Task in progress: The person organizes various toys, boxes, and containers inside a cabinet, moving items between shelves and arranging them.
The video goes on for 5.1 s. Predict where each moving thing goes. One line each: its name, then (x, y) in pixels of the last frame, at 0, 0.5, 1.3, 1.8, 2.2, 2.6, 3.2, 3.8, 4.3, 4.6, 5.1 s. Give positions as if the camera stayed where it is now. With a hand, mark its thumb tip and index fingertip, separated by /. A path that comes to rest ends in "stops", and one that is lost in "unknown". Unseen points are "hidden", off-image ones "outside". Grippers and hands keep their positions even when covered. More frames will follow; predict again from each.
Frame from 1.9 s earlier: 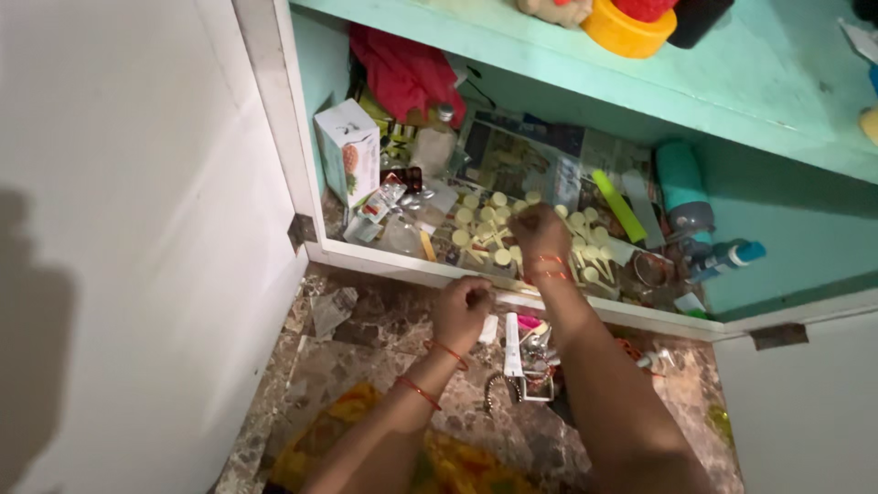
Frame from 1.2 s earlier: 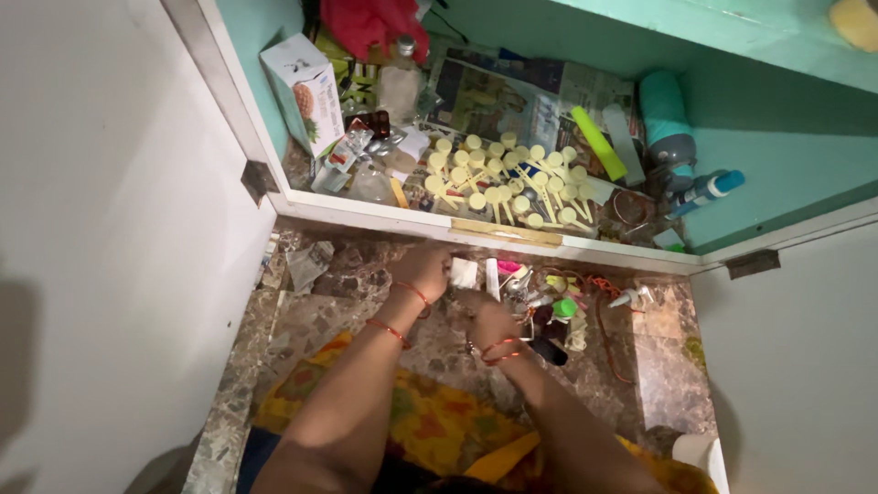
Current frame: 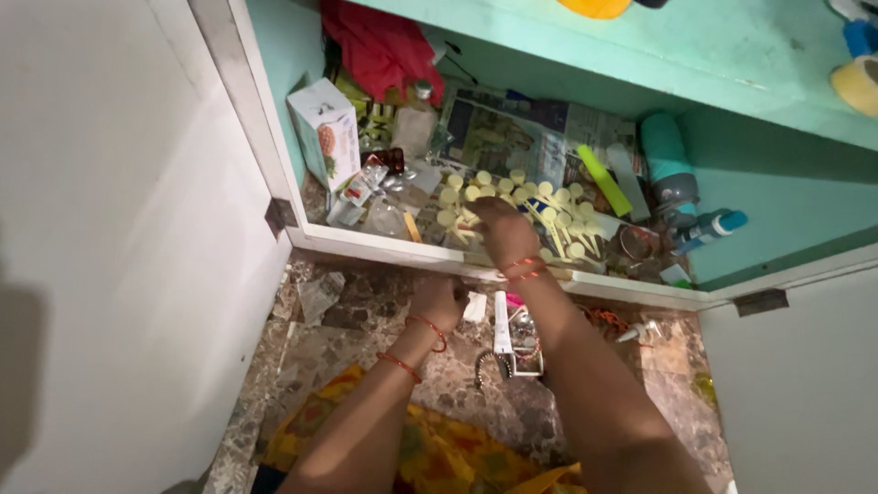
small white charger block: (475, 307) (475, 307) (505, 347) (543, 128) (542, 112) stops
thin white plastic stick: hidden hidden hidden hidden hidden hidden hidden hidden hidden (593, 342) (623, 328)
left hand: (469, 298)/(463, 295) (463, 306)/(462, 298) (474, 309)/(476, 286) (475, 296)/(474, 275) (485, 311)/(490, 289) (498, 338)/(499, 318) (490, 350)/(490, 339) (545, 340)/(550, 335) (545, 331)/(552, 326) (558, 338)/(565, 329) (576, 343)/(565, 326)
right hand: (480, 226)/(465, 204) (512, 325)/(512, 309) (511, 365)/(515, 328) (551, 180)/(569, 180) (542, 355)/(549, 349) (609, 368)/(614, 361) (580, 366)/(576, 361) (567, 360)/(577, 339) (577, 357)/(580, 340) (601, 356)/(604, 359) (631, 349)/(635, 347)

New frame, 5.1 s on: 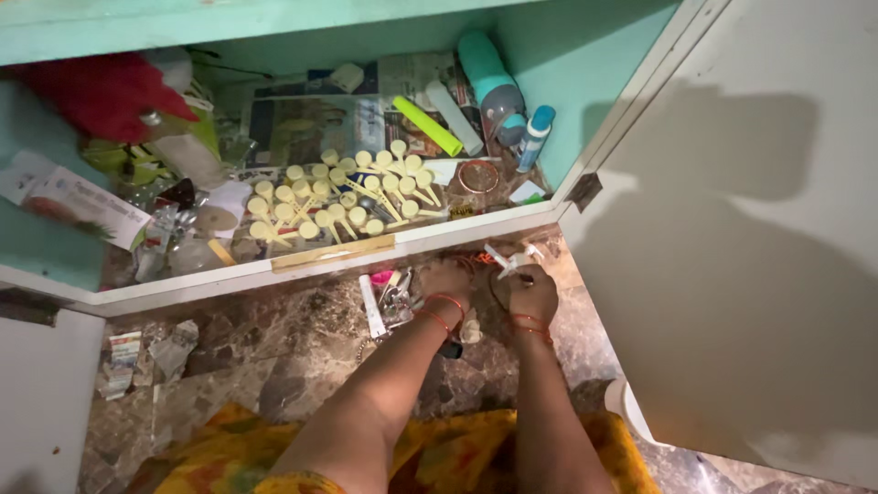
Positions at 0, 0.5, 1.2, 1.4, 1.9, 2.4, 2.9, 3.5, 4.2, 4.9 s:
metal bangles: (457, 269) (461, 266) (496, 178) (501, 173) (485, 178) stops
thin white plastic stick: (499, 258) (505, 258) (501, 258) (502, 260) (486, 259) (473, 225) hidden hidden hidden hidden
left hand: (470, 289)/(458, 277) (458, 280)/(451, 270) (489, 188)/(502, 181) (496, 182)/(496, 175) (396, 295)/(390, 274) (345, 278)/(352, 260) (346, 270)/(347, 250) (371, 287)/(374, 270) (372, 285)/(372, 266) (385, 293)/(389, 257)
right hand: (513, 275)/(518, 271) (517, 275)/(522, 271) (512, 276)/(516, 273) (511, 277)/(513, 275) (506, 273)/(509, 270) (490, 244)/(493, 241) (483, 271)/(489, 262) (475, 304)/(480, 300) (429, 307)/(422, 299) (433, 282)/(435, 266)

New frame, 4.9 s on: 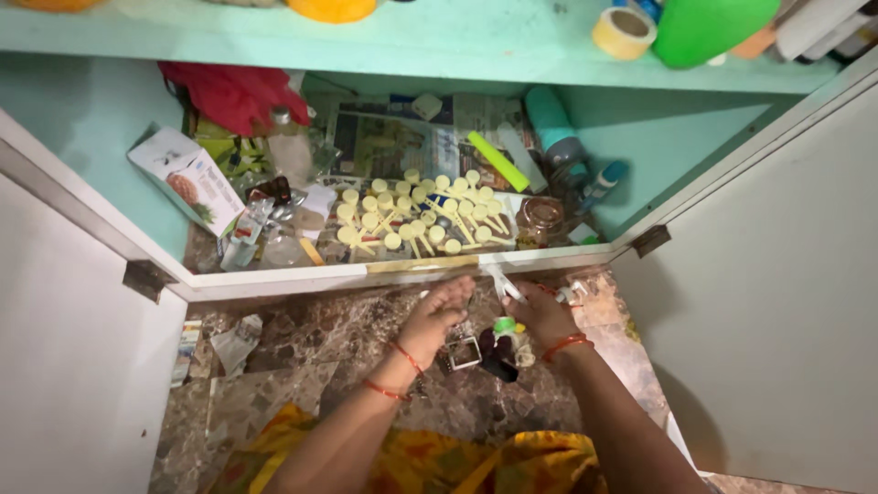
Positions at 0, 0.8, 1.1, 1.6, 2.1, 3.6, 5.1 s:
white clothespin: (503, 285) (518, 243) (522, 229) stops
maroon pouch with white string: (494, 346) (494, 346) (494, 346) (494, 346) (483, 354) (255, 342) (255, 342)
left hand: (462, 312)/(468, 280) (455, 297)/(455, 260) (453, 294)/(451, 263) (441, 335)/(440, 313) (420, 367)/(421, 355) (467, 406)/(459, 399) (421, 317)/(423, 308)
right hand: (506, 307)/(506, 293) (543, 235)/(546, 225) (565, 323)/(567, 309) (530, 363)/(519, 345) (500, 364)/(495, 363) (545, 376)/(535, 364) (483, 182)/(497, 161)

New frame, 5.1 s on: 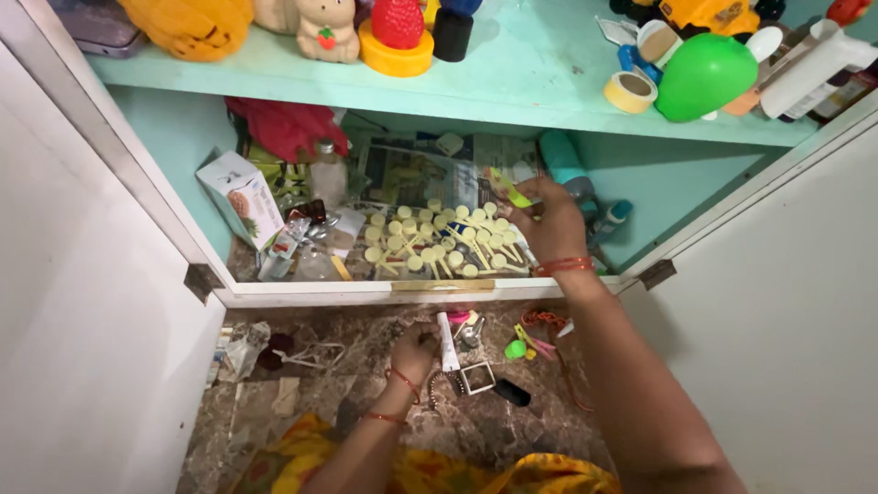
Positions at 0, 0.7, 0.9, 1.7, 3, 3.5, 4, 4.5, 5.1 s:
cream measuring scoop: (471, 320) (471, 320) (471, 320) (471, 320) (471, 320) (471, 320) (471, 320) (471, 320) (512, 318)
small metal spoon: (469, 336) (469, 336) (469, 336) hidden (537, 227) hidden hidden hidden (518, 219)
left hand: (436, 336)/(438, 327) (443, 336)/(443, 330) (442, 337)/(443, 332) (440, 339)/(441, 333) (447, 346)/(446, 339) (459, 362)/(450, 325) (444, 349)/(440, 336) (436, 348)/(419, 318) (443, 344)/(434, 320)
right hand: (508, 212)/(522, 194) (521, 365)/(522, 357) (502, 362)/(503, 353) (500, 348)/(495, 341) (553, 236)/(551, 232) (570, 369)/(571, 352) (549, 368)/(550, 362) (467, 360)/(457, 346) (539, 312)/(538, 306)

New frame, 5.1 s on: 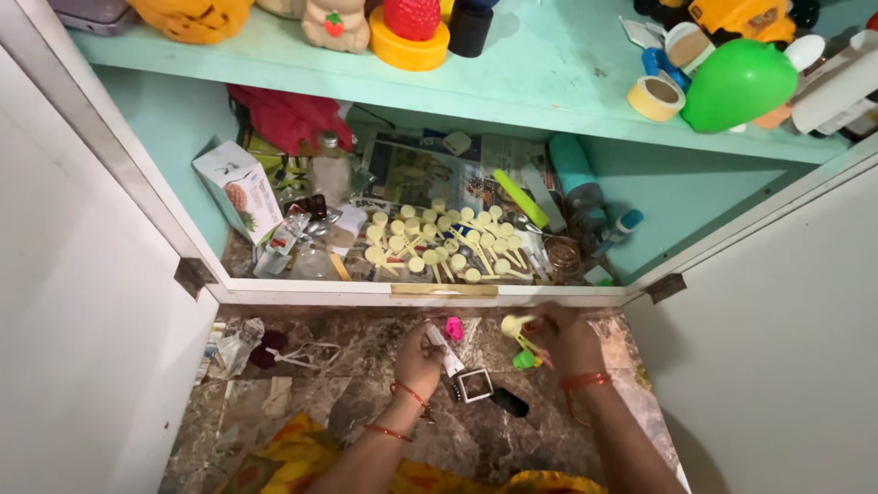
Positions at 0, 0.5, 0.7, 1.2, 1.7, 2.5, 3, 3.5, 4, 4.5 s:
pink plastic cap: (454, 329) (454, 329) (454, 329) (454, 329) (454, 329) (454, 329) (481, 331) (417, 273) (352, 221) (352, 221)
cream measuring scoop: (513, 327) (481, 240) (483, 221) (461, 188) stops
left hand: (441, 350)/(432, 324) (443, 349)/(434, 329) (444, 350)/(440, 328) (446, 347)/(443, 328) (434, 343)/(427, 326) (434, 344)/(431, 326) (443, 338)/(436, 324) (442, 330)/(432, 309) (460, 339)/(454, 314) (472, 368)/(469, 343)
right hand: (541, 321)/(540, 315) (513, 244)/(515, 244) (494, 211)/(503, 209) (528, 250)/(534, 233) (584, 371)/(592, 357) (461, 345)/(463, 340) (494, 347)/(498, 338) (423, 273)/(423, 268) (492, 350)/(488, 335) (572, 374)/(568, 363)

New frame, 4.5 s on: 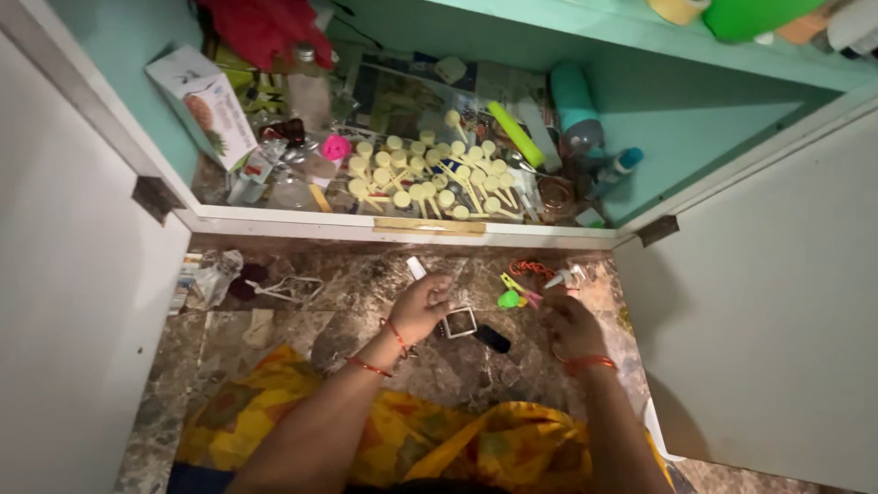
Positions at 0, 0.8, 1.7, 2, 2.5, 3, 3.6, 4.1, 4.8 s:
white ointment tube: (418, 272) (418, 272) (418, 272) (418, 272) (418, 272) (446, 308) (370, 110) (374, 89) (374, 89)
white square plastic frame: (460, 322) (457, 316) (334, 120) (345, 119) stops
left hand: (452, 306)/(451, 282) (420, 275)/(413, 264) (415, 265)/(409, 254) (416, 271)/(417, 265) (414, 278)/(409, 269) (409, 274)/(415, 258) (398, 273)/(402, 257) (438, 290)/(434, 287) (438, 302)/(433, 256)
right hand: (550, 314)/(548, 304) (474, 332)/(464, 317) (410, 183)/(402, 167) (483, 272)/(477, 262) (436, 317)/(449, 309) (463, 305)/(471, 298) (437, 145)/(449, 123) (517, 334)/(519, 329) (495, 344)/(502, 334)

